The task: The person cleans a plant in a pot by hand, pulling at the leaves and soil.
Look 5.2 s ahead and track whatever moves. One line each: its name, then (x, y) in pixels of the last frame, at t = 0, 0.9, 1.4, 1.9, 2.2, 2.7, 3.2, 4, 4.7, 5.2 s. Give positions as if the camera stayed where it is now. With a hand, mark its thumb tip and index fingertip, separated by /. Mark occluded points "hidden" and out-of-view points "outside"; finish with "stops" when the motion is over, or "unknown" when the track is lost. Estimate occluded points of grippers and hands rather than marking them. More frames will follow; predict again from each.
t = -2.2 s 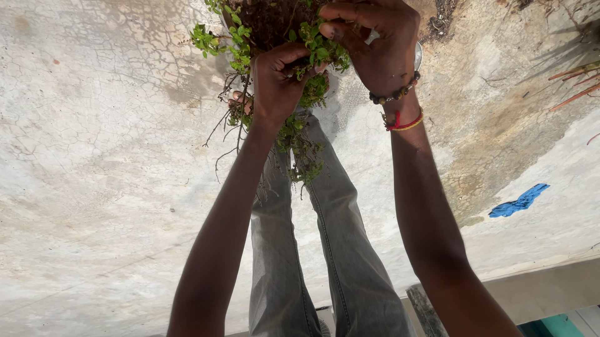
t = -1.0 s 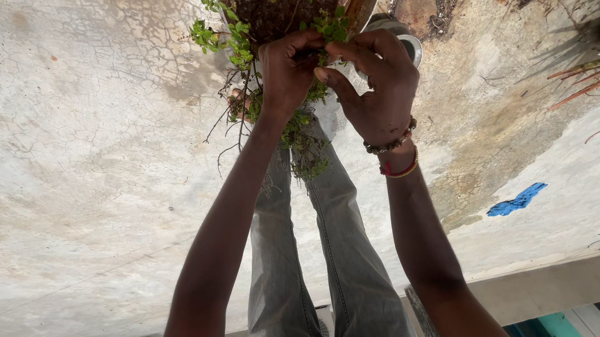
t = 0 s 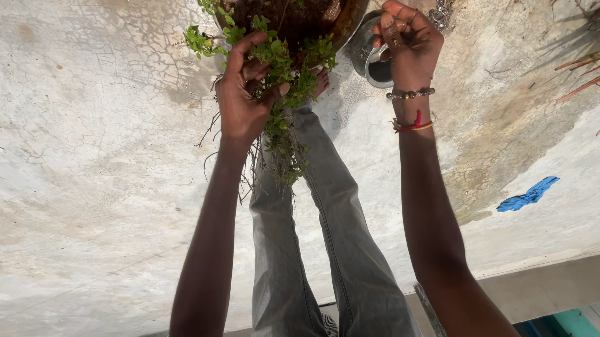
leafy green potted plant: (286, 75) (252, 106) (258, 110) (244, 103) (240, 103) (238, 102) (239, 106) (232, 90) (241, 84) (226, 81)
left hand: (286, 78)/(265, 41) (222, 141)/(192, 130) (259, 106)/(240, 86) (226, 108)/(213, 109) (229, 111)/(215, 110) (224, 113)/(212, 114) (233, 125)/(221, 125) (252, 140)/(243, 138) (256, 135)/(248, 131) (260, 137)/(248, 128)
right hand: (385, 17)/(388, 6) (300, 101)/(296, 82) (258, 71)/(254, 65) (269, 54)/(265, 43) (258, 72)/(255, 51) (239, 45)/(241, 41) (227, 39)/(229, 42) (258, 40)/(261, 35) (260, 18)/(245, 15) outside

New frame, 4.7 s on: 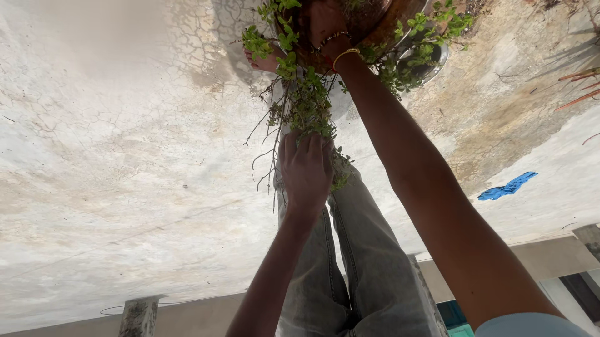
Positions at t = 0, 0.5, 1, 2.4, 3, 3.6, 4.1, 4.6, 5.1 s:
leafy green potted plant: (306, 92) (319, 97) (318, 97) (337, 98) (351, 99) (345, 96) (351, 97) (368, 92) (353, 100)
left hand: (328, 144)/(320, 139) (328, 145)/(317, 136) (335, 167)/(321, 139) (287, 111)/(277, 97) (302, 67)/(303, 77) (308, 64)/(303, 65) (312, 67)/(313, 64) (238, 93)/(241, 86) (313, 68)/(309, 67)
right hand: (312, 22)/(297, 17) (595, 64)/outside (334, 28)/(335, 22) (329, 45)/(335, 45) (336, 56)/(333, 42) (319, 57)/(319, 55) (325, 64)/(326, 58) (338, 65)/(343, 54) (329, 66)/(333, 52)

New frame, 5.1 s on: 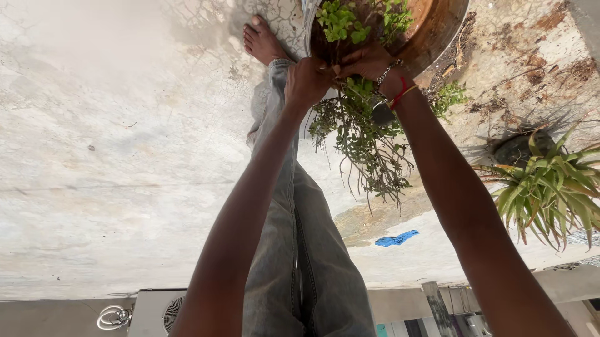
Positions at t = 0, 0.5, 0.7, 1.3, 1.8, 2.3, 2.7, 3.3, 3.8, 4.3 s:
left hand: (331, 68)/(326, 65) (333, 47)/(322, 55) (330, 50)/(320, 54) (258, 37)/(261, 32) (326, 102)/(331, 98) (329, 102)/(333, 91) (331, 93)/(328, 89) (330, 100)/(327, 93) (336, 92)/(327, 84) (326, 88)/(321, 85)

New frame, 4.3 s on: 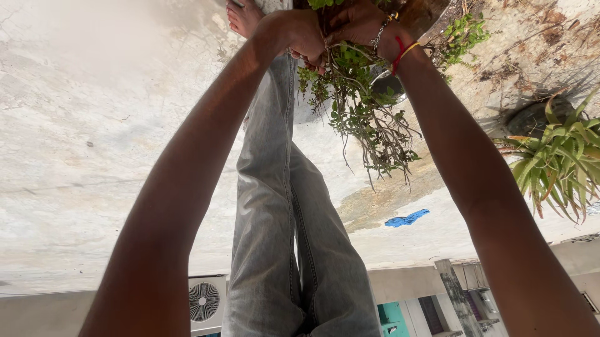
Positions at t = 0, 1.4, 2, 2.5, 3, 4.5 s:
leafy green potted plant: (356, 89) (360, 89) (354, 92) (355, 97) (354, 103) (363, 96)
left hand: (316, 64)/(310, 60) (315, 67)/(309, 59) (300, 45)/(297, 45) (303, 49)/(301, 44) (308, 50)/(306, 38) outside
right hand: (330, 43)/(331, 32) (335, 27)/(344, 17) (311, 54)/(315, 44) (310, 62)/(315, 49) (310, 50)/(316, 47) (317, 44)/(324, 37)

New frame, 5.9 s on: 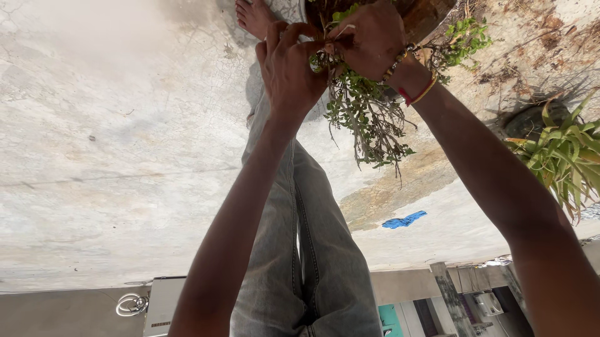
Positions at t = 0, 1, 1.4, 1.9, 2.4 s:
leafy green potted plant: (361, 95) (361, 85) (349, 83) (348, 79) (331, 79)
left hand: (340, 59)/(322, 39) (329, 81)/(332, 71) (319, 86)/(315, 68) (312, 89)/(308, 69) (287, 73)/(277, 65)
right hand: (327, 45)/(331, 38) (342, 4)/(345, 4) (289, 11)/(294, 15) (358, 8)/outside (311, 15)/(313, 14)

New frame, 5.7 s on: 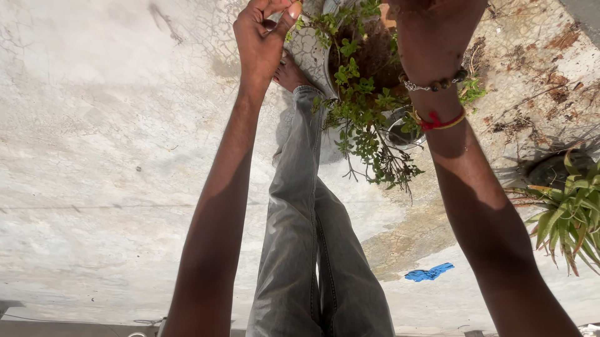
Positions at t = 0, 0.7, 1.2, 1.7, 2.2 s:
leafy green potted plant: (358, 98) (355, 108) (350, 113) (348, 118) (352, 112)
left hand: (296, 8)/(290, 0) (270, 31)/(272, 26) (279, 27)/(280, 20) (277, 26)/(277, 22) (275, 28)/(275, 23)

